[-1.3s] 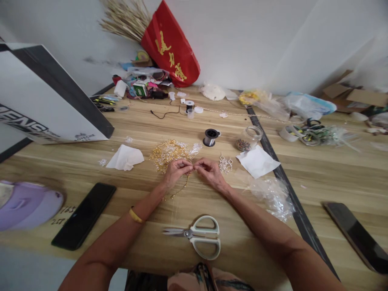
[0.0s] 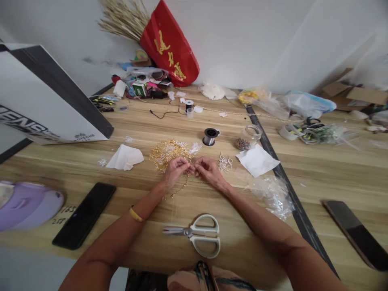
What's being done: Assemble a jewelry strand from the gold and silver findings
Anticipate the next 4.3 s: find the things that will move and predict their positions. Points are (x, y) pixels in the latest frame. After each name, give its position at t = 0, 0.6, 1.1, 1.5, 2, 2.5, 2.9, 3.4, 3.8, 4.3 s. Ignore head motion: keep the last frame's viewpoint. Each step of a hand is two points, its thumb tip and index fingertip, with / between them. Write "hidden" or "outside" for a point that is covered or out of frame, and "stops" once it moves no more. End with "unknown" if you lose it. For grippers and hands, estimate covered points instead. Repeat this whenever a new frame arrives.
left hand: (193, 165)/(188, 166) (193, 166)/(191, 166) (195, 168)/(191, 168) (194, 166)/(189, 167) (194, 168)/(190, 169) (193, 168)/(190, 168) (193, 169)/(192, 172) (192, 168)/(193, 172) (193, 166)/(191, 168) (191, 162)/(187, 163)

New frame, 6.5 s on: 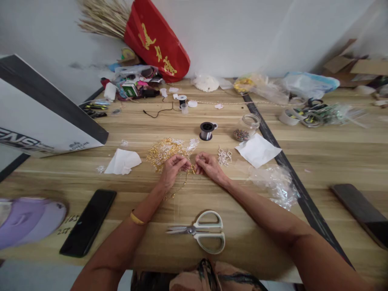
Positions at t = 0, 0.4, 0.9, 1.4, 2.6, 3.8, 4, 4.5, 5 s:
left hand: (188, 161)/(186, 161) (190, 162)/(187, 163) (189, 161)/(186, 161) (187, 159)/(184, 160) (187, 160)/(185, 161) (193, 167)/(191, 169) (192, 165)/(189, 168) (191, 165)/(188, 167) (188, 163)/(186, 165)
right hand: (195, 159)/(196, 161) (196, 161)/(197, 164) (197, 161)/(196, 162) (196, 165)/(194, 165) (196, 165)/(194, 166) (194, 168)/(193, 165) (192, 172)/(191, 168) stops

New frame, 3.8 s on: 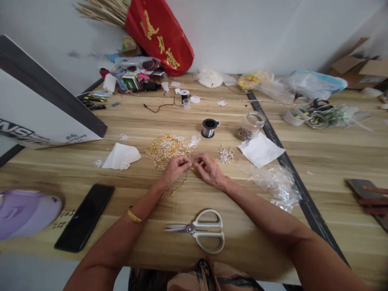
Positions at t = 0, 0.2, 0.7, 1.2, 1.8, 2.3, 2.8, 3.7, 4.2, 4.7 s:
right hand: (196, 165)/(194, 162) (193, 169)/(192, 165) (192, 168)/(189, 166) (193, 168)/(192, 168) stops

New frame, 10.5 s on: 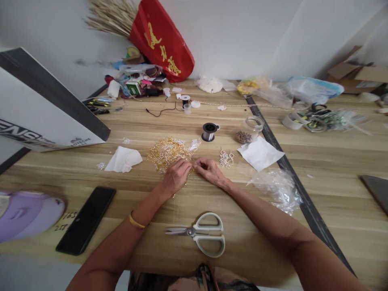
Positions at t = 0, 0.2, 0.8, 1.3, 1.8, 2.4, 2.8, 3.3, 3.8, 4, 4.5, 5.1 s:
left hand: (191, 167)/(193, 169) (191, 166)/(193, 168) (191, 167)/(192, 168) (190, 166)/(192, 167) (190, 166)/(191, 166) (193, 167)/(193, 168) (191, 167)/(192, 169) (187, 164)/(187, 168) (183, 163)/(184, 166) (185, 162)/(185, 165) stops
right hand: (195, 166)/(196, 170) (195, 167)/(195, 170) (194, 168)/(193, 168) (195, 168)/(194, 170) (195, 166)/(195, 169) (195, 165)/(196, 168) (194, 165)/(196, 169) (195, 164)/(197, 166) (198, 160)/(201, 163) (198, 160)/(200, 163) (198, 159)/(199, 162) (199, 157)/(200, 161)

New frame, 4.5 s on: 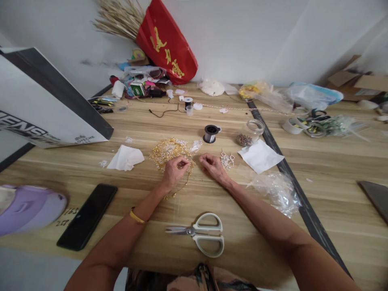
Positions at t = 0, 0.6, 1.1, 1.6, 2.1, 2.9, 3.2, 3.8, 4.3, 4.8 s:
left hand: (189, 164)/(189, 166) (188, 164)/(189, 166) (192, 162)/(191, 166) (190, 160)/(189, 163) (191, 161)/(190, 164) (193, 164)/(192, 165) (196, 170)/(195, 168) (194, 164)/(192, 165) stops
right hand: (200, 160)/(200, 163) (201, 157)/(202, 162) (201, 158)/(202, 162) (199, 160)/(200, 164) (199, 163)/(199, 166) (199, 163)/(199, 166) (197, 167)/(197, 169) (200, 166)/(197, 161) (197, 168)/(195, 168) (197, 169)/(195, 170)

